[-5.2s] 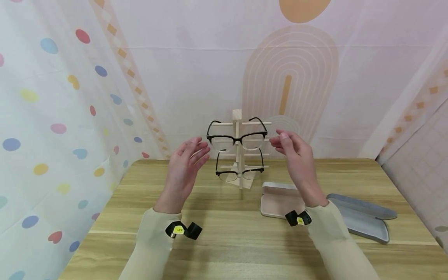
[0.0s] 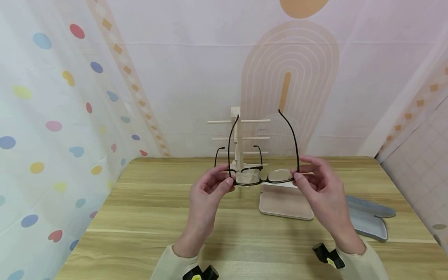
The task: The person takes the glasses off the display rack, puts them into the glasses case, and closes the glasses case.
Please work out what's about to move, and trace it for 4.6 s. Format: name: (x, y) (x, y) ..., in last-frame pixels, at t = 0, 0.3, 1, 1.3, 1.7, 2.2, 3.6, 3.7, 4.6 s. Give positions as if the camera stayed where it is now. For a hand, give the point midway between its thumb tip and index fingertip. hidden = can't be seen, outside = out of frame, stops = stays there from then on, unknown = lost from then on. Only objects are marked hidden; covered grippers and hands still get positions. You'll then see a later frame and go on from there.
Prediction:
black-framed glasses: (264, 180) (264, 182) (267, 187) (268, 189) (268, 192) (270, 192) (266, 193) stops
left hand: (221, 173) (221, 175) (225, 180) (227, 181) (228, 182) (229, 182) (227, 182) (227, 182) (229, 185)
right hand: (285, 167) (285, 171) (287, 179) (287, 182) (285, 186) (285, 190) (282, 193) stops

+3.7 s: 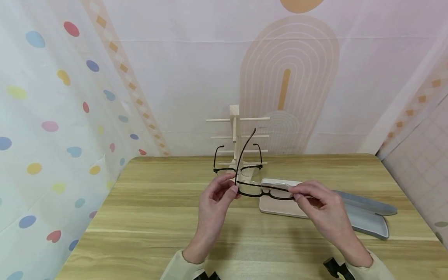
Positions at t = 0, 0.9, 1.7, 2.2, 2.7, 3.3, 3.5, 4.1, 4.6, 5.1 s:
black-framed glasses: (266, 193) (265, 193) (267, 193) (267, 194) (265, 198) (270, 201) (271, 201) (277, 201) (280, 204) (283, 203)
left hand: (227, 181) (228, 185) (231, 189) (232, 191) (229, 194) (232, 197) (234, 197) (239, 197) (243, 196) (246, 194)

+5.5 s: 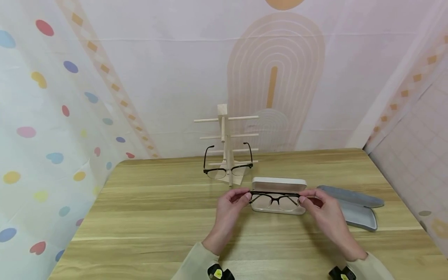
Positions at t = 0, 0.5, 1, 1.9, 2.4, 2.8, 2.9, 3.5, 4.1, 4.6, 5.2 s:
left hand: (240, 191) (242, 191) (243, 191) (243, 194) (243, 194) (243, 193) (243, 193) (243, 195) (241, 192) (244, 180) (245, 181)
right hand: (288, 195) (288, 194) (290, 193) (288, 196) (288, 197) (288, 199) (288, 200) (288, 201) (296, 190) (291, 180) (286, 184)

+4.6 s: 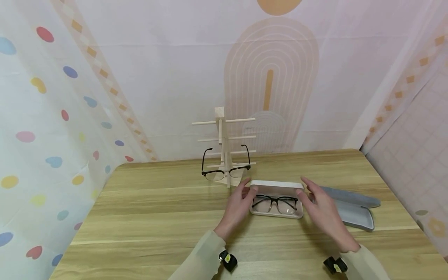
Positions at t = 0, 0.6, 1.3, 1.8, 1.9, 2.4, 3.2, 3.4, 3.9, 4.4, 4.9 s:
left hand: (243, 181) (243, 182) (244, 186) (244, 188) (244, 189) (244, 194) (245, 199) (245, 200) (244, 201) (245, 207) (246, 206)
right hand: (288, 181) (284, 185) (286, 184) (284, 188) (283, 189) (283, 196) (282, 202) (283, 203) stops

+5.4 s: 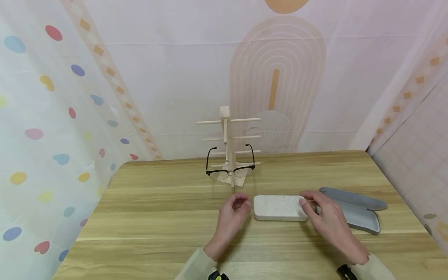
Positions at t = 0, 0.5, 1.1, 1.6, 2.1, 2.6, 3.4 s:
left hand: (239, 199) (231, 197) (210, 193) (195, 184) (190, 175) (190, 167) (193, 165)
right hand: (289, 196) (285, 192) (276, 188) (266, 182) (255, 173) (249, 165) (247, 158)

